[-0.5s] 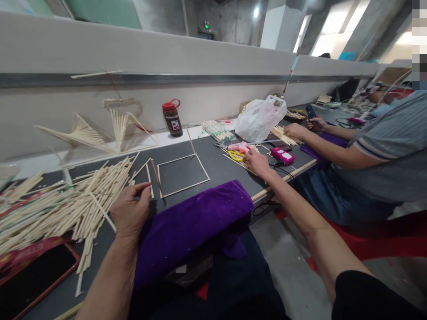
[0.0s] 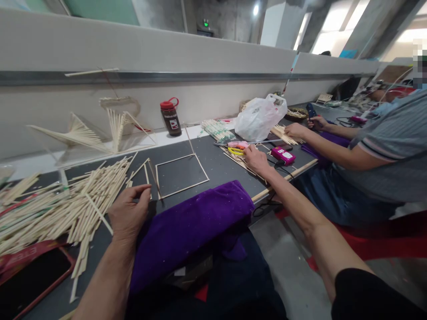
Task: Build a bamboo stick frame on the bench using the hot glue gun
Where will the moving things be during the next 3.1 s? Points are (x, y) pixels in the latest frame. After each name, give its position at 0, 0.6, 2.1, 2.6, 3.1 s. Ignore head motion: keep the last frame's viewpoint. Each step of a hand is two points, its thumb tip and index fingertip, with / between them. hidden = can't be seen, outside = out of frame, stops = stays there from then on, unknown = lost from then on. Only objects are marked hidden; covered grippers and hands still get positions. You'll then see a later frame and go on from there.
right hand: (245, 154)/(245, 153) (237, 164)/(242, 153) (237, 172)/(240, 169) unknown

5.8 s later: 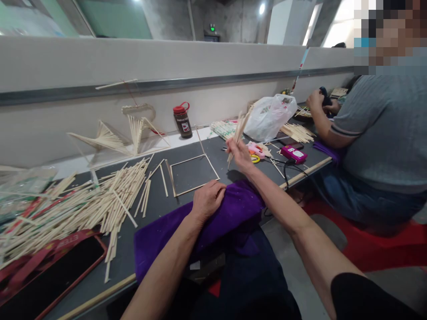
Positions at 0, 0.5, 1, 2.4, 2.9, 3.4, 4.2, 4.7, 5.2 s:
bundle of bamboo sticks: (238, 136) (229, 150) (218, 175) (210, 181) (211, 182) (209, 181) (215, 174) (226, 161) (242, 164)
left hand: (223, 190)/(226, 189) (222, 189)/(225, 189) (218, 177)/(222, 176) (211, 177)/(213, 178) (210, 177)/(213, 177) (210, 177)/(213, 179) (203, 173)/(205, 175) stops
right hand: (230, 140)/(228, 145) (221, 156)/(224, 164) (218, 184)/(221, 192) (213, 185)/(214, 192) (214, 184)/(214, 192) (212, 186)/(213, 192) (215, 183)/(216, 189) (230, 173)/(230, 179) (254, 168)/(255, 171)

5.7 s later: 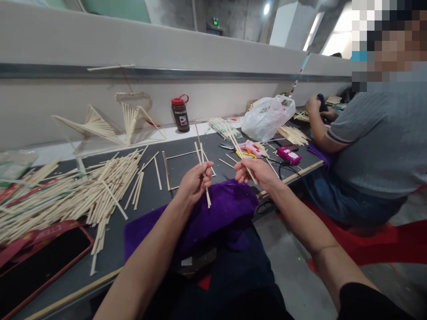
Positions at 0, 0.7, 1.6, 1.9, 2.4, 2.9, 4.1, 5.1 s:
bundle of bamboo sticks: (241, 155) (209, 146) (205, 161) (204, 160) (209, 163) (203, 162) (228, 168) (241, 167)
pair of bamboo sticks: (203, 172) (199, 152) (198, 161) (195, 160) (199, 161) (200, 162) (197, 160) (213, 161)
left hand: (209, 165)/(213, 165) (209, 151)/(210, 151) (207, 162)/(210, 166) (206, 165)/(208, 169) (208, 169)/(207, 174) (205, 170)/(207, 172) (204, 167)/(205, 167) (211, 171)/(215, 168)
right hand: (240, 161)/(234, 171) (210, 163)/(213, 172) (201, 177)/(203, 184) (200, 177)/(202, 184) (202, 178)/(205, 185) (200, 178)/(205, 185) (239, 176)/(240, 176) (206, 181)/(208, 186)

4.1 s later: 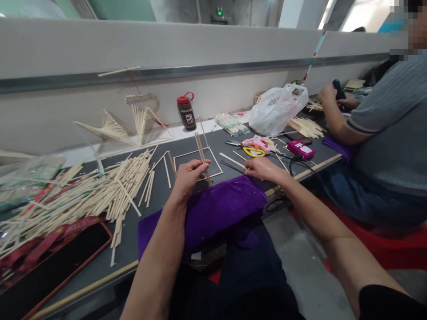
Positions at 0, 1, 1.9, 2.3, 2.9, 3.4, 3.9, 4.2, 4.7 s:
pink hot glue gun: (256, 143) (256, 143) (256, 143) (256, 143) (256, 143) (256, 143) (255, 141) (254, 140) (257, 131)
bundle of bamboo sticks: (235, 164) (248, 163) stops
pair of bamboo sticks: (202, 157) (218, 158) (165, 188) (184, 169) (212, 154) (214, 162) stops
left hand: (210, 165)/(211, 164) (216, 168)/(220, 165) (186, 204)/(187, 199) (190, 192)/(193, 187) (226, 167)/(223, 170) (228, 168)/(224, 173) stops
right hand: (246, 172)/(247, 172) (212, 179)/(214, 183) (191, 219)/(195, 219) (204, 209)/(205, 210) (238, 182)/(239, 185) (266, 143)/(267, 148) (262, 144)/(263, 146) (259, 143)/(264, 146) (261, 140)/(262, 137)

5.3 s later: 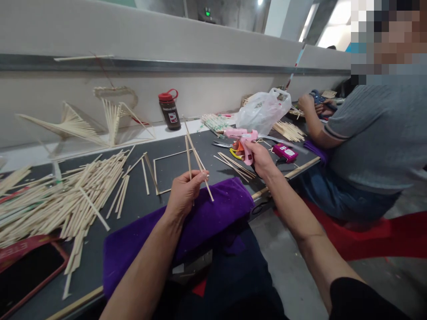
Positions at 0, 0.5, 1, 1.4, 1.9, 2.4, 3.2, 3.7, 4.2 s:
pink hot glue gun: (243, 139) (246, 147) (239, 151) (240, 152) (230, 166) (237, 173) (231, 179) stops
pair of bamboo sticks: (195, 166) (204, 158) (199, 161) (198, 162) (191, 146) (189, 147) (184, 152) stops
left hand: (209, 173)/(206, 178) (217, 164)/(214, 165) (213, 168)/(211, 170) (212, 168)/(210, 169) (204, 152)/(203, 153) (199, 146)/(196, 152) (194, 150)/(193, 158) stops
right hand: (242, 141)/(237, 144) (245, 151)/(238, 152) (236, 170)/(233, 156) (243, 159)/(235, 156) (234, 171)/(230, 168) (242, 180)/(238, 179) (240, 184)/(237, 187) (239, 184)/(237, 190) (238, 185)/(238, 191)

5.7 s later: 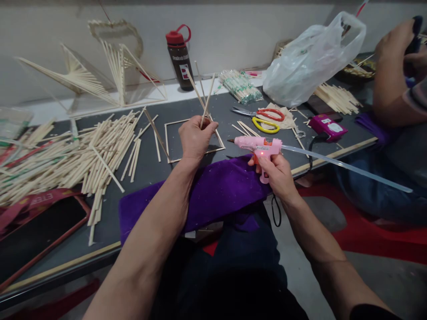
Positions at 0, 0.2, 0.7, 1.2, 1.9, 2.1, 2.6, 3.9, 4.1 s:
pink hot glue gun: (260, 148) (260, 148) (262, 144) (265, 110) (260, 114) (259, 116) (255, 120) (260, 124) (260, 124)
pair of bamboo sticks: (204, 110) (204, 110) (206, 111) (207, 109) (207, 110) (207, 111) (206, 109) (217, 116) (219, 117)
right hand: (258, 157)/(252, 160) (259, 157)/(252, 160) (261, 151)/(258, 152) (263, 114)/(264, 113) (260, 119)/(264, 118) (260, 121)/(262, 121) (259, 122)/(258, 117) (225, 148)/(224, 149) (226, 147)/(225, 149)

